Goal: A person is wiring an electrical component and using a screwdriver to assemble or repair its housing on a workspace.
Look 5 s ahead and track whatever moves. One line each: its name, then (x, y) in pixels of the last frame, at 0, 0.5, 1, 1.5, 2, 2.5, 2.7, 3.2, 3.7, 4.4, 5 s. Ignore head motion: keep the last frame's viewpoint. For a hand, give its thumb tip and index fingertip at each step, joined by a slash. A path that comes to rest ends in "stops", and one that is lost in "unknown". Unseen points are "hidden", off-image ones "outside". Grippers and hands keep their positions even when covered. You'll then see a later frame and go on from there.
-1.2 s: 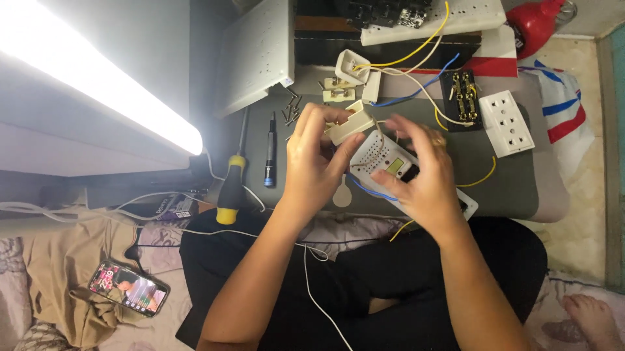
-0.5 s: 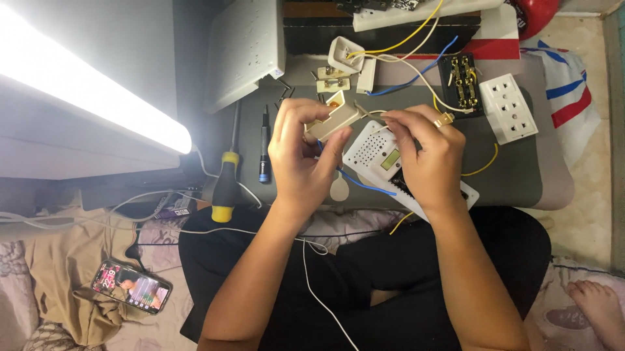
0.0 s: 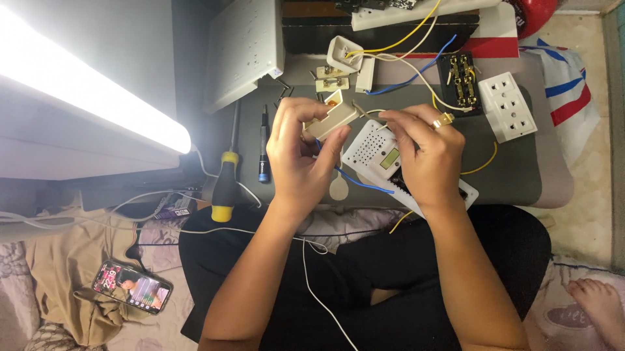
cream fuse holder with brass contacts and blue wire: (330, 115) (340, 121) (349, 140) (387, 148) (395, 156) (413, 135) (421, 129) (413, 145) (410, 139) (410, 138) (417, 138)
white electrical panel with switch and open socket: (405, 173) (404, 172) (412, 178) (407, 196) (410, 199) (421, 203) (423, 199) (417, 201) (414, 201) (410, 211) (412, 209)
left hand: (343, 123)/(327, 112) (354, 130)/(343, 105) (359, 152)/(360, 127) (381, 159)/(393, 133) (367, 175)/(385, 143) (358, 148)/(356, 146) (370, 156)/(372, 147) (357, 172)/(363, 164) (368, 157)/(359, 150) (382, 159)/(371, 158) (391, 164)/(374, 165)
right hand: (392, 116)/(381, 114) (370, 193)/(400, 112) (379, 186)/(402, 118) (374, 205)/(399, 120) (410, 151)/(399, 138) (437, 144)/(409, 139) (441, 142)/(407, 134) (439, 138)/(422, 129) (432, 139)/(408, 131) (431, 135)/(418, 129) (436, 141)/(420, 131)

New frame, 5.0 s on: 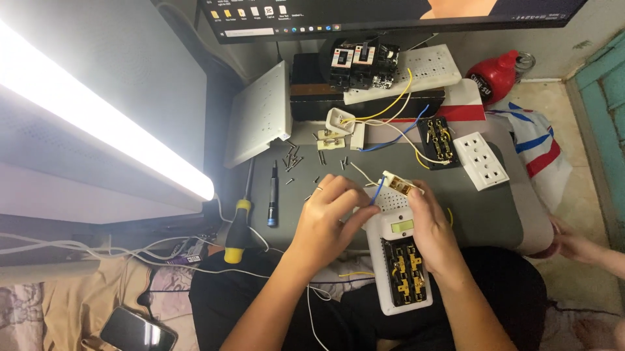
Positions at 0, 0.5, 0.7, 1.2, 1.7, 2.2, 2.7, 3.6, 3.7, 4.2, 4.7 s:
cream fuse holder with brass contacts and blue wire: (398, 184) (403, 182) (399, 186) (392, 190) (384, 202) (393, 202) (389, 204) (383, 208) (383, 208) (389, 201) (385, 199)
white electrical panel with switch and open socket: (401, 246) (405, 246) (405, 246) (401, 244) (401, 247) (401, 237) (396, 236) (395, 240) (395, 240) (400, 235) (394, 235)
left hand: (377, 205)/(363, 206) (378, 206)/(367, 203) (376, 200)/(368, 202) (380, 206)/(378, 173) (380, 214)/(380, 188) (391, 217)/(386, 194) (382, 206)/(378, 201) (380, 214)/(373, 204) (379, 215)/(373, 203) (376, 211)/(373, 193) (292, 179)/(290, 176)
right hand: (413, 186)/(404, 179) (423, 193)/(397, 190) (416, 195)/(392, 193) (407, 194)/(394, 190) (392, 208)/(385, 198) (408, 198)/(396, 187) (402, 205)/(398, 190) (402, 203)/(392, 192) (400, 204)/(392, 191) (408, 195)/(410, 190) (402, 190)/(406, 192)

